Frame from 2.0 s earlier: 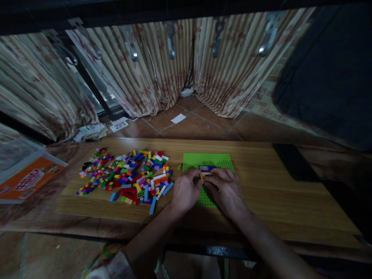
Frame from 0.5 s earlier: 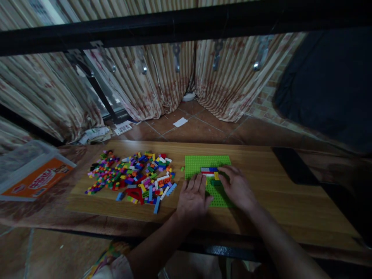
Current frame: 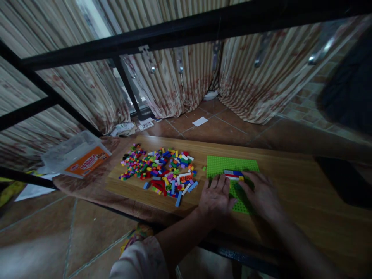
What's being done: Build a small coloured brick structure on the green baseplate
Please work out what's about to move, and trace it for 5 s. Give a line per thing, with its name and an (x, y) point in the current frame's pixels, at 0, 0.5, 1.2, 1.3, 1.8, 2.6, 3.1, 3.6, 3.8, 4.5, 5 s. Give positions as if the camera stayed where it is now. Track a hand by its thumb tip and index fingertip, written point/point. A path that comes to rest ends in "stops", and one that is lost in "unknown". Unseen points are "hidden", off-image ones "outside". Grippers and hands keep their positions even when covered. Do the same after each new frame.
left hand: (237, 201)/(229, 180) (232, 195)/(227, 172) (177, 153)/(179, 147) (182, 155)/(183, 150) (231, 196)/(229, 188) (219, 189)/(223, 184) (222, 193)/(230, 185) (224, 199)/(232, 188) (227, 198)/(232, 191) (225, 198)/(228, 191) (203, 178)/(204, 181)
right hand: (241, 181)/(240, 174) (242, 181)/(240, 175) (190, 180)/(189, 181) (194, 179)/(193, 179) (228, 200)/(225, 195) (233, 188)/(232, 185) (235, 188)/(233, 187) (236, 188)/(232, 186) (236, 189)/(232, 186) (235, 190)/(234, 187) (236, 191)/(236, 188)

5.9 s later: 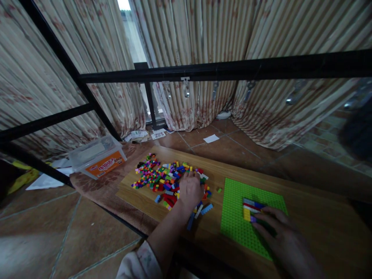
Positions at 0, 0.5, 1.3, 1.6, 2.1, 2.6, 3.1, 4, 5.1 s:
small green brick: hidden (214, 184) (259, 236) (272, 236) (262, 210) (257, 211) (236, 223) hidden hidden
dark blue brick: hidden hidden hidden (257, 241) (231, 219) (230, 209) (226, 199) (246, 222) (234, 223)
left hand: (202, 184)/(199, 179) (216, 191)/(215, 176) (261, 236)/(259, 226) (263, 240)/(261, 231) (242, 212)/(243, 212) (247, 215)/(246, 208) (233, 203)/(232, 192) (248, 220)/(253, 205) (202, 196)/(204, 194)
right hand: (255, 223)/(254, 219) (264, 216)/(261, 210) (255, 244)/(249, 232) (266, 244)/(263, 234) (267, 215)/(257, 204) (263, 216)/(254, 206) (240, 231)/(235, 224) (245, 226)/(239, 214) (238, 234)/(234, 223)

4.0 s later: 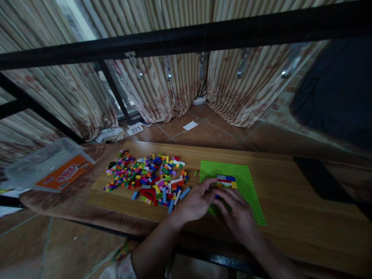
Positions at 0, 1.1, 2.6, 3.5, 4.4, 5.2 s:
dark blue brick: (217, 197) (208, 200) hidden (187, 181) stops
pale grey-blue brick: hidden hidden hidden (184, 184) (226, 183) (228, 185)
left hand: (217, 195)/(222, 181) (177, 183)/(179, 181) (84, 169)/(89, 165) (161, 173)/(166, 176) (210, 191)/(215, 185) (214, 202)/(223, 185)
right hand: (216, 201)/(210, 192) (211, 209)/(208, 201) (156, 174)/(155, 177) (185, 189)/(186, 188) (231, 184)/(227, 182) (232, 182)/(229, 180)

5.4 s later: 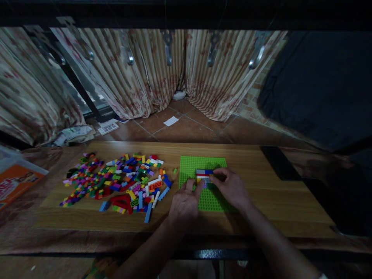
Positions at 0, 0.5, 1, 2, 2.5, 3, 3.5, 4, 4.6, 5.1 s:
dark blue brick: (167, 181) (167, 181) (167, 181) (168, 183) (173, 179) (191, 178) (195, 177) stops
left hand: (195, 199)/(202, 181) (197, 196)/(203, 182) (195, 199)/(202, 183) (166, 187)/(168, 173) (172, 182)/(176, 166) (190, 184)/(193, 166) (193, 182)/(196, 166) (192, 183)/(196, 167) (192, 195)/(188, 173) (196, 197)/(186, 174)
right hand: (212, 176)/(213, 174) (210, 178)/(212, 177) (212, 176)/(211, 177) (194, 191)/(190, 177) (218, 167)/(213, 163) (211, 173)/(206, 171) (208, 175)/(202, 174) (199, 180)/(194, 175) (199, 182)/(196, 177) (199, 184)/(196, 178)

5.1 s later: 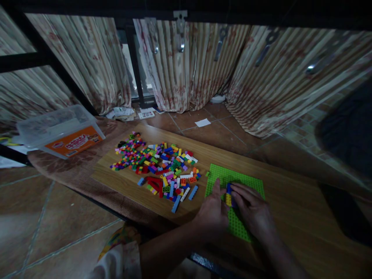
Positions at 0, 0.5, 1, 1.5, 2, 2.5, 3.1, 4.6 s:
left hand: (227, 207)/(220, 179) (229, 207)/(222, 181) (231, 208)/(222, 182) (231, 209)/(222, 182) (226, 204)/(221, 179) (226, 202)/(221, 177) (208, 186)/(211, 183) (181, 164)/(183, 165)
right hand: (233, 194)/(229, 188) (234, 195)/(229, 187) (234, 195)/(229, 187) (233, 195)/(228, 188) (234, 194)/(229, 186) (233, 194)/(228, 187) (238, 194)/(234, 187) (264, 191)/(258, 186)

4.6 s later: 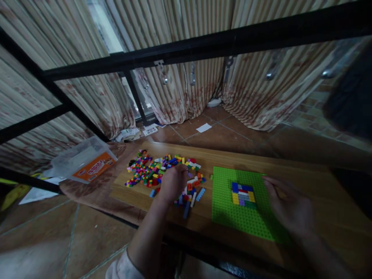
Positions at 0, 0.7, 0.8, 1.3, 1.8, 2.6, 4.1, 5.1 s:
long red brick: hidden hidden (173, 174) (240, 181) (247, 182) stops
left hand: (185, 172)/(188, 172) (171, 181)/(173, 180) (172, 177)/(172, 177) (241, 183)/(238, 179) (228, 180)/(231, 175) (229, 192)/(241, 182) (228, 194)/(238, 179) (227, 195)/(236, 181)
right hand: (267, 185)/(262, 181) (265, 185)/(260, 180) (266, 183)/(261, 180) (252, 187)/(245, 180) (255, 183)/(249, 184) (250, 184)/(245, 185) (255, 182)/(247, 181) (254, 183)/(247, 185)

